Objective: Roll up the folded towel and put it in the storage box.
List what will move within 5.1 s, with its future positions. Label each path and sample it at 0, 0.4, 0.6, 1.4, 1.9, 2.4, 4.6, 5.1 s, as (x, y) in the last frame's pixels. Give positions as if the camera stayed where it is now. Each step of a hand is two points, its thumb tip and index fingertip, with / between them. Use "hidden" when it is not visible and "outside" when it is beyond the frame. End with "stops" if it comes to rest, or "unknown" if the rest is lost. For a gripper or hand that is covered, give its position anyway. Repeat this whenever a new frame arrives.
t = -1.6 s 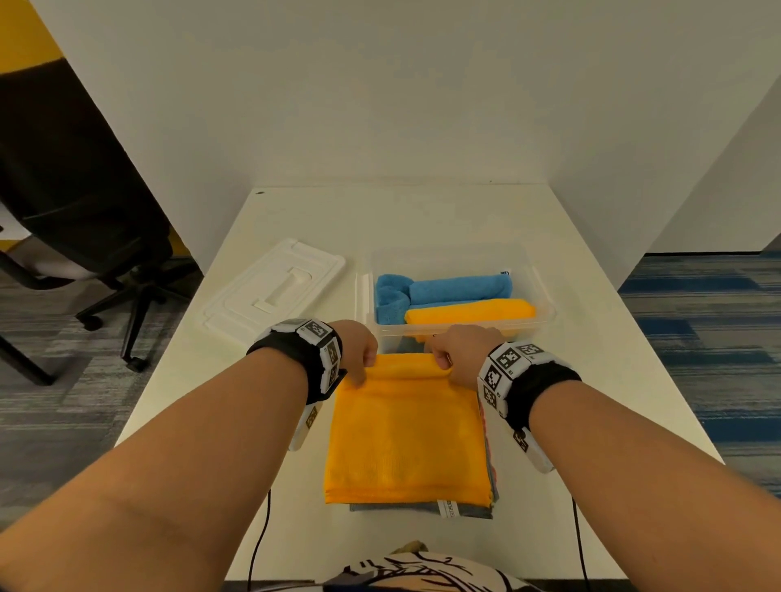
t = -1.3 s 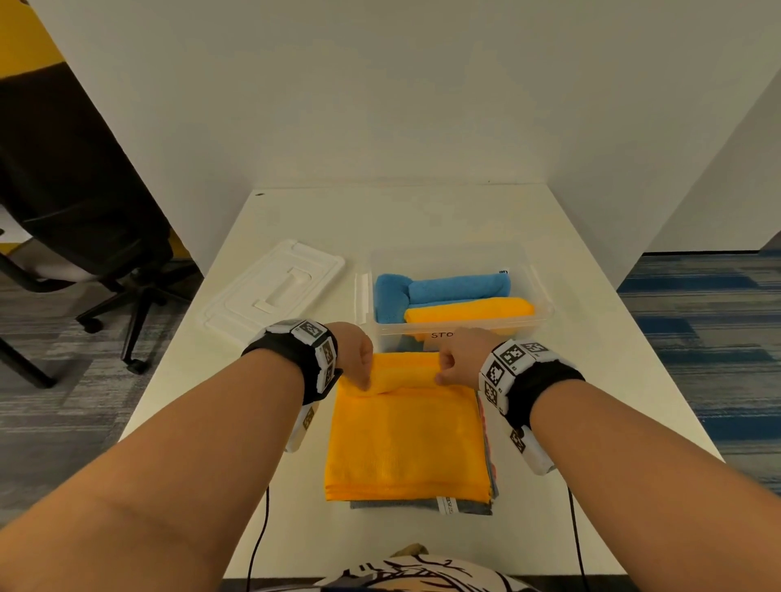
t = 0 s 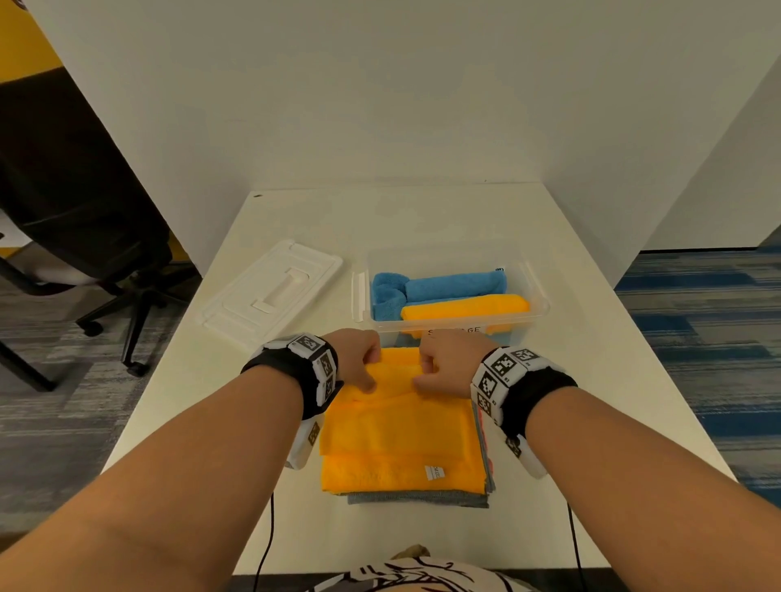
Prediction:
yellow towel: (402, 421) (401, 414) (402, 407) (396, 394) (398, 394) (391, 396) (466, 294) (461, 302)
left hand: (375, 383)/(374, 358) (377, 384)/(386, 355) (387, 389)/(385, 364) (392, 394)/(381, 373) (378, 391)/(375, 365) (388, 410)/(383, 378) (441, 302)/(430, 287) (442, 299)/(430, 290)
right hand: (413, 380)/(428, 371) (416, 377)/(416, 362) (414, 378)/(419, 361) (410, 372)/(415, 359) (407, 392)/(410, 364) (401, 396)/(412, 376) (497, 288)/(492, 298) (502, 292)/(495, 302)

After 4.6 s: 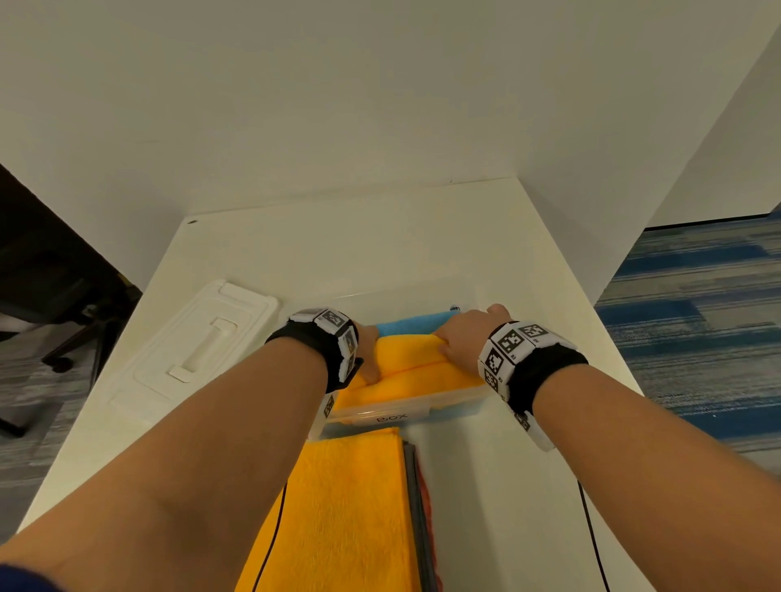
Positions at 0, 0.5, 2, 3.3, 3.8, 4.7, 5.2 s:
yellow towel: (409, 353) (406, 360) (387, 356) (402, 342) stops
yellow towel: (342, 519) (342, 519) (342, 519) (362, 503) (356, 506) (371, 502) (364, 485)
left hand: (377, 368)/(368, 342) (380, 361)/(370, 343) (352, 373)/(346, 351) (256, 478)/(261, 454) (237, 469)/(229, 463) (274, 495)/(279, 460) (265, 503)/(256, 490)
right hand: (448, 340)/(446, 348) (456, 342)/(451, 352) (385, 367)/(409, 343) (334, 473)/(337, 436) (328, 459)/(315, 470) (341, 489)/(338, 462) (348, 493)/(337, 502)

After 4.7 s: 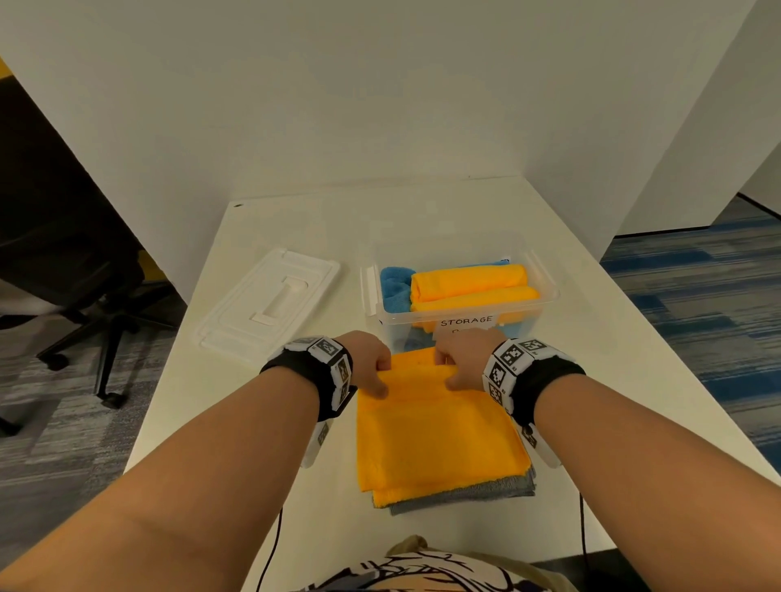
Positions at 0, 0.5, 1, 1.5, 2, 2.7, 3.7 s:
yellow towel: (437, 424) (431, 408) (431, 416) (427, 406) (425, 394) (422, 377) (449, 305)
left hand: (390, 385)/(384, 366) (382, 392)/(375, 382) (394, 399)/(388, 376) (404, 396)/(389, 382) (398, 397)/(398, 366) (406, 392)/(403, 362) (422, 322)/(427, 294)
right hand: (444, 378)/(437, 361) (451, 380)/(448, 381) (443, 391)/(444, 376) (446, 388)/(443, 370) (440, 396)/(438, 369) (428, 394)/(444, 363) (485, 319)/(487, 297)

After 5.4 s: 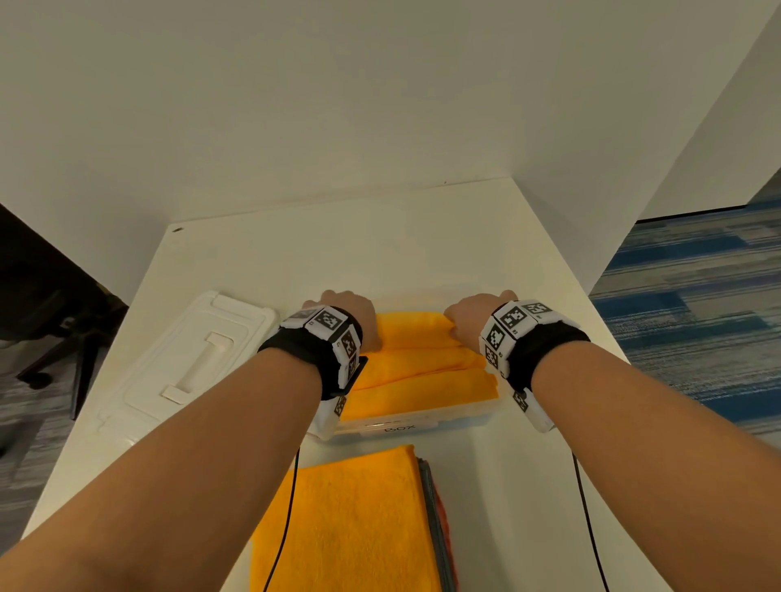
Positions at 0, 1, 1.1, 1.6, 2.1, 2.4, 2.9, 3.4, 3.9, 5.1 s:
yellow towel: (412, 330) (410, 328) (409, 329) (405, 327) (391, 330) (406, 331) stops
yellow towel: (348, 531) (348, 531) (348, 531) (348, 531) (348, 531) (348, 531) (348, 531) (365, 543) (350, 546) (364, 524)
left hand: (372, 342)/(355, 336) (360, 328)/(354, 324) (364, 332)/(350, 329) (361, 326)/(348, 312) (330, 345)/(312, 346) (305, 395)/(285, 409) (297, 471)/(285, 436) (276, 503)/(270, 477) (271, 504)/(277, 465) (278, 502)/(276, 462)
right hand: (466, 325)/(463, 333) (465, 320)/(453, 324) (466, 322)/(453, 328) (466, 317)/(450, 312) (450, 341)/(437, 329) (404, 393)/(408, 391) (363, 474)/(370, 444) (351, 504)/(359, 455) (307, 512)/(325, 496) outside/(443, 548)

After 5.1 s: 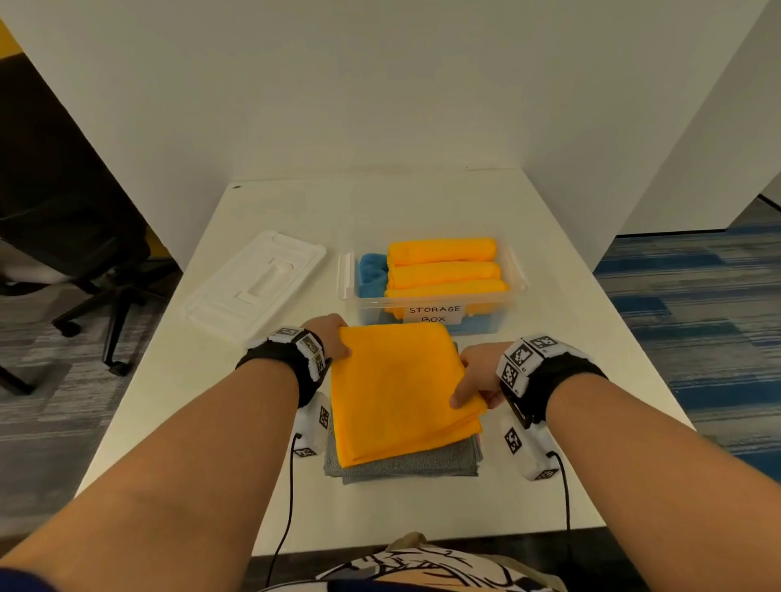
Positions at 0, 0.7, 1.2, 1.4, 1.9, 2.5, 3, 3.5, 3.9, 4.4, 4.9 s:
yellow towel: (402, 391) (401, 394) (396, 372) (402, 382) (401, 393) (401, 408) (401, 404) (399, 394) (399, 398) (397, 401) (393, 392)
left hand: (348, 350)/(343, 331) (349, 344)/(362, 332) (346, 326)/(349, 328) (349, 340)/(346, 344) (342, 342)/(337, 335) (352, 367)/(348, 364) (363, 361)/(356, 356) (350, 371)/(347, 355) (364, 377)/(354, 362) (370, 382)/(362, 369) (372, 381)/(363, 364)
right hand: (446, 408)/(467, 391) (412, 338)/(408, 329) (441, 327)/(438, 309) (452, 341)/(465, 333) (448, 335)/(442, 320) (425, 367)/(443, 363) (429, 360)/(435, 352) (440, 355)/(440, 344) (432, 360)/(433, 349) (414, 381)/(408, 357) (415, 374)/(410, 352)

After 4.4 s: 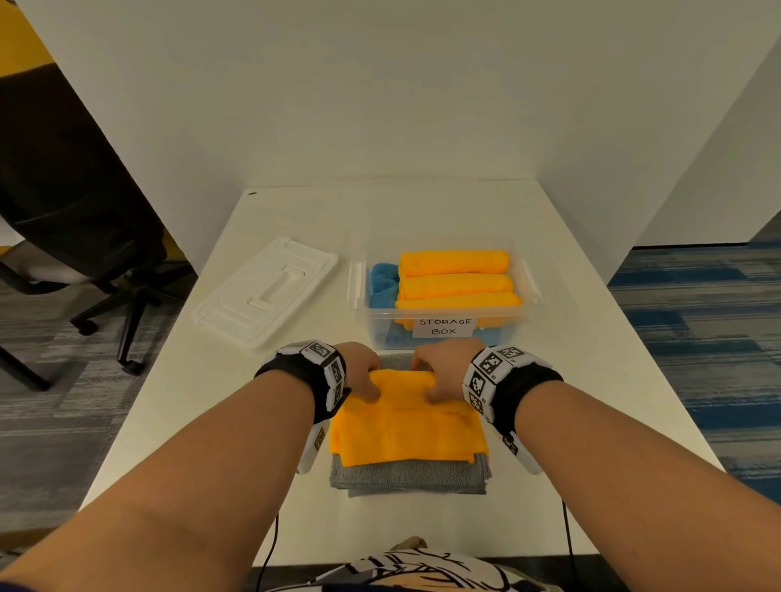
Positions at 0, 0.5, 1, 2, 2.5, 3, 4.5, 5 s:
yellow towel: (405, 413) (400, 403) (392, 401) (374, 385) (373, 375) (374, 300) (375, 256) (387, 244)
left hand: (378, 393)/(371, 380) (381, 393)/(372, 375) (374, 391)/(370, 362) (353, 386)/(354, 373) (340, 384)/(345, 362) (361, 279)/(362, 270) (367, 203)/(361, 197) (393, 196)/(377, 197)
right hand: (423, 394)/(418, 369) (424, 387)/(419, 365) (396, 395)/(407, 368) (374, 405)/(391, 376) (383, 390)/(391, 371) (380, 323)/(394, 312) (393, 292)/(411, 272) (393, 286)/(403, 280)

